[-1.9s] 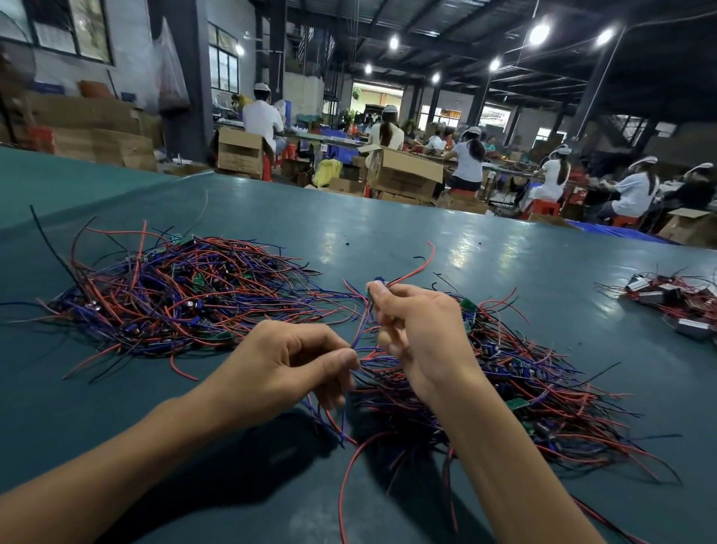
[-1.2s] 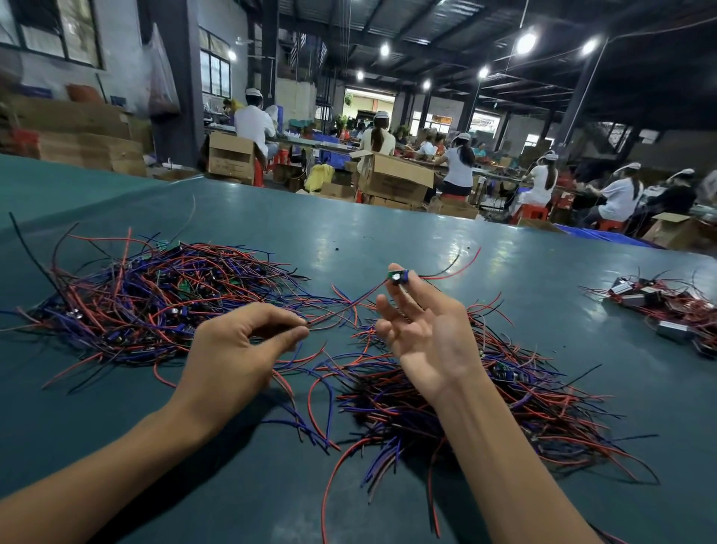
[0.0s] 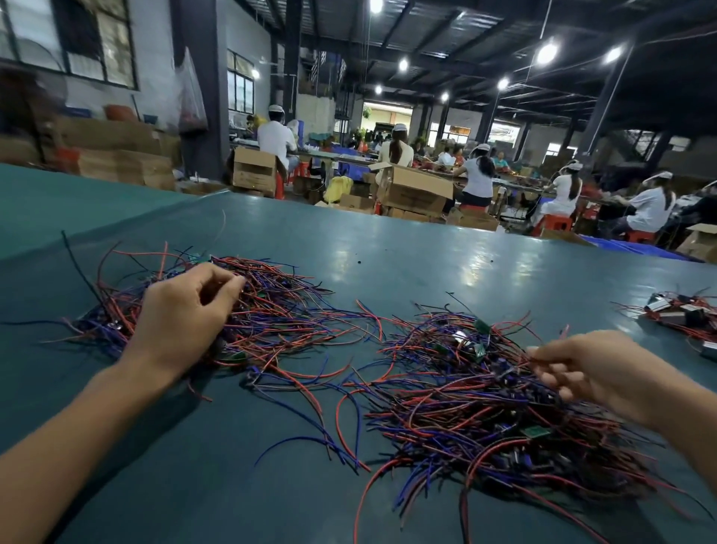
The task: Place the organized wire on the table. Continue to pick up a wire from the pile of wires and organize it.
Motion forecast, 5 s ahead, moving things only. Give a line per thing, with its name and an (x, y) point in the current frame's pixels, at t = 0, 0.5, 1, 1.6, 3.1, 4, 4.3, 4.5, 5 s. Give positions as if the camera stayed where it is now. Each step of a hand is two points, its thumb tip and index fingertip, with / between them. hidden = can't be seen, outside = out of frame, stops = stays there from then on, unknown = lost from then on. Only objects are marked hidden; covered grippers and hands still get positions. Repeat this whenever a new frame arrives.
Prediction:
small circuit board with red, blue and black wires: (515, 365) (523, 386) (523, 386) (523, 386) (523, 386) (523, 386) (523, 386) (523, 386) hidden
small circuit board with red, blue and black wires: hidden (221, 332) (230, 330) (303, 314) (324, 332) (291, 295) (320, 322) (337, 325) (416, 290)
left hand: (241, 282)/(240, 291) (207, 326)/(225, 326) (237, 345)/(235, 334) (300, 313)/(306, 291) (327, 337)/(326, 313) (287, 304)/(294, 266) (317, 328)/(326, 290) (329, 334)/(335, 307) (334, 341)/(332, 347)
right hand: (525, 358)/(530, 367) (555, 383)/(599, 413) (312, 332)/(336, 358) (334, 316)/(310, 338) (346, 318)/(342, 332) (404, 283)/(398, 319) (327, 322)/(318, 339) (340, 320)/(339, 343) (422, 282)/(418, 299)

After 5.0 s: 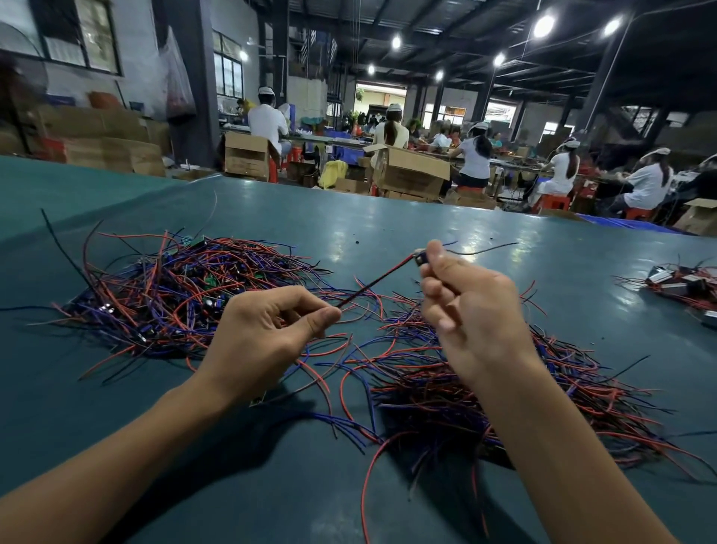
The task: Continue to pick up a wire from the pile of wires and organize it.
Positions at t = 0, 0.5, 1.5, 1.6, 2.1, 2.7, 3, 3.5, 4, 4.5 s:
small circuit board with red, blue and black wires: (420, 257) (425, 271) (527, 351) (536, 360) (531, 360) (524, 361) stops
small circuit board with red, blue and black wires: hidden hidden hidden hidden (240, 344) (243, 337) (259, 340) (261, 307) (279, 272) (322, 306)
left hand: (336, 313)/(334, 320) (311, 307)/(317, 298) (357, 353)/(355, 349) (331, 318)/(329, 322) (265, 315)/(269, 312) (255, 343)/(248, 330) (272, 336)/(267, 329) (269, 322)/(292, 264) (267, 280)/(286, 221) (308, 309)/(309, 228)
right hand: (425, 251)/(422, 268) (426, 276)/(415, 260) (569, 310)/(555, 315) (578, 330)/(564, 332) (532, 197)/(550, 165) (325, 343)/(326, 344) (323, 343)/(321, 343) (323, 371)/(309, 361) (341, 321)/(331, 301) (335, 311)/(317, 308)

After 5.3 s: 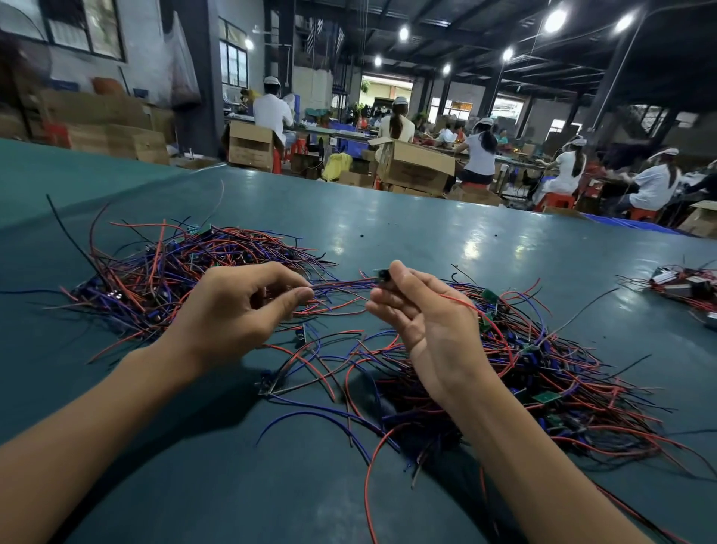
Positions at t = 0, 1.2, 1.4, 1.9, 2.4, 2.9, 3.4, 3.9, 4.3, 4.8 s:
small green circuit board with wires: (300, 335) (292, 314) (307, 297) (304, 264) (326, 288) (334, 290) (483, 285) (478, 288) stops
small circuit board with red, blue and black wires: (266, 384) (266, 384) (266, 384) (266, 384) (266, 384) (266, 384) (272, 376) (281, 275) (310, 277) (347, 334)
left hand: (308, 295)/(307, 288) (292, 319)/(294, 302) (303, 303)/(303, 282) (299, 277)/(292, 244) (317, 294)/(323, 256) (327, 296)/(327, 253) (291, 400)/(289, 373) (282, 273)/(289, 265) (302, 271)/(329, 266) (349, 331)/(365, 334)
right hand: (391, 273)/(386, 279) (457, 243)/(475, 234) (344, 304)/(351, 268) (342, 323)/(346, 325) (348, 302)/(346, 275) (346, 297)/(348, 275) (483, 291)/(487, 288) (417, 291)/(414, 272) (378, 292)/(367, 282) (366, 293)/(368, 314)

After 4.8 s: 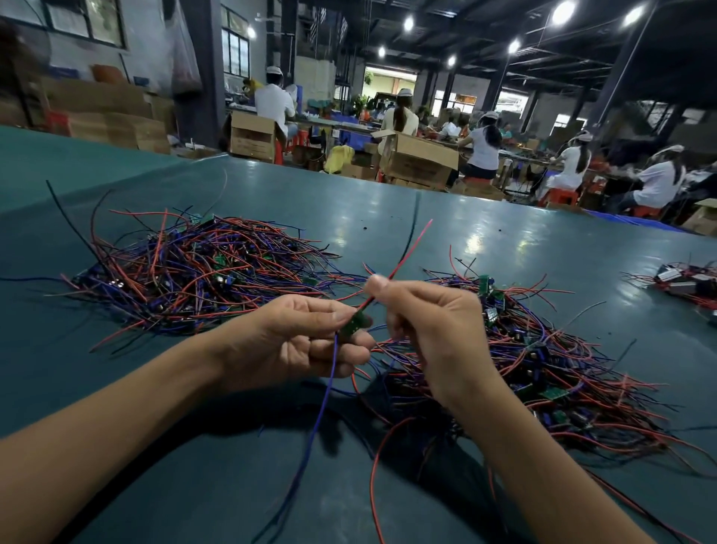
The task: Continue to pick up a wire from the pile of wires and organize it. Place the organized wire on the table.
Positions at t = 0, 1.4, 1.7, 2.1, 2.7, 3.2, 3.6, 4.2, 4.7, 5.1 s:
small circuit board with red, blue and black wires: (354, 325) (333, 289) (311, 277) (302, 258) (338, 289) (365, 318) (494, 292) hidden hidden hidden
small circuit board with red, blue and black wires: hidden hidden hidden hidden hidden hidden hidden hidden (226, 286) (258, 252)
left hand: (357, 323)/(371, 326) (347, 307)/(333, 284) (328, 284)/(299, 266) (298, 257)/(323, 262) (346, 299)/(339, 281) (368, 340)/(357, 292) (355, 319)/(351, 322) (223, 293)/(232, 275) (217, 273)/(234, 271) (257, 260)/(258, 239)
right hand: (373, 284)/(375, 306) (334, 324)/(333, 337) (324, 342)/(325, 365) (379, 282)/(355, 337) (373, 288)/(351, 310) (368, 291)/(363, 305) (533, 274)/(525, 282) (642, 314)/(635, 334) (339, 320)/(337, 310) (326, 340)/(315, 326)

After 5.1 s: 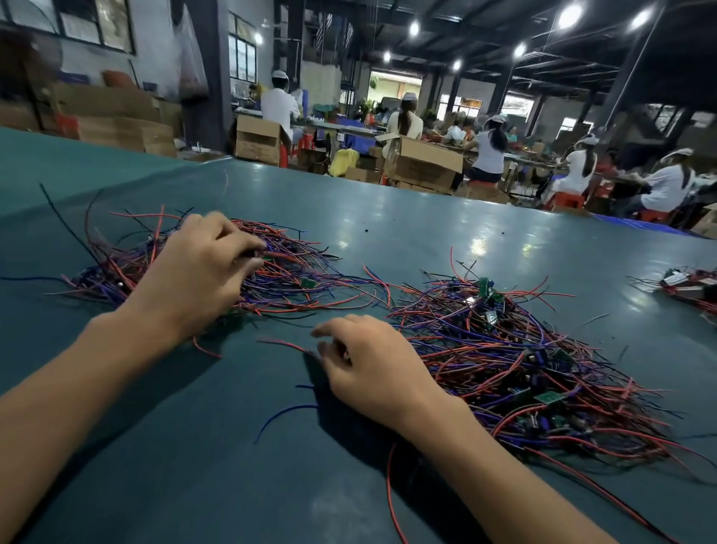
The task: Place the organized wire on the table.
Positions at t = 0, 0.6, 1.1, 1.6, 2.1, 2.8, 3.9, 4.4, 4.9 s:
small circuit board with red, blue and black wires: (255, 254) (349, 305) (331, 343) (334, 298) (285, 269) (273, 258) (360, 282) hidden hidden
left hand: (254, 261)/(255, 240) (338, 304)/(352, 263) (343, 329)/(361, 337) (336, 288)/(349, 290) (286, 254)/(294, 263) (271, 239)/(280, 255) (326, 262)/(342, 264) unknown
right hand: (321, 342)/(311, 328) (349, 286)/(339, 288) (429, 262)/(418, 271) (325, 315)/(313, 345) (302, 348)/(297, 386) (311, 316)/(371, 380) (369, 283)/(356, 291) unknown

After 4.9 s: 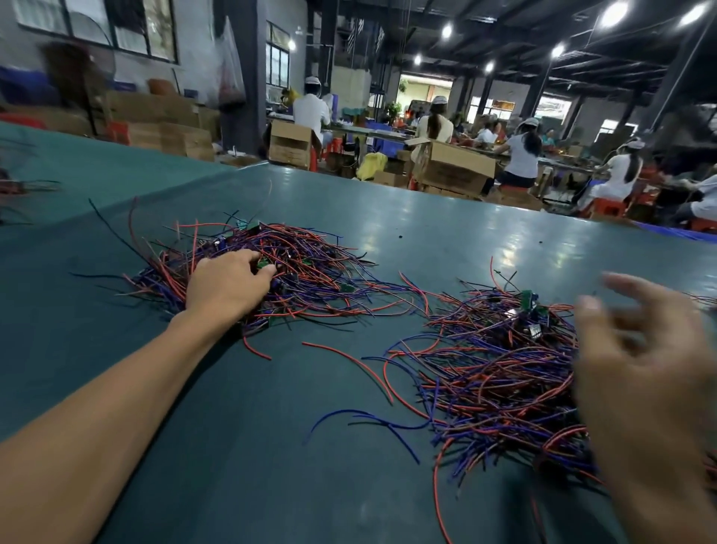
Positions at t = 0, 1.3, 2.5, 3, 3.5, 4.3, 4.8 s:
small circuit board with red, blue and black wires: hidden (383, 288) (397, 296) (386, 282) (380, 271) (463, 279) (442, 277)

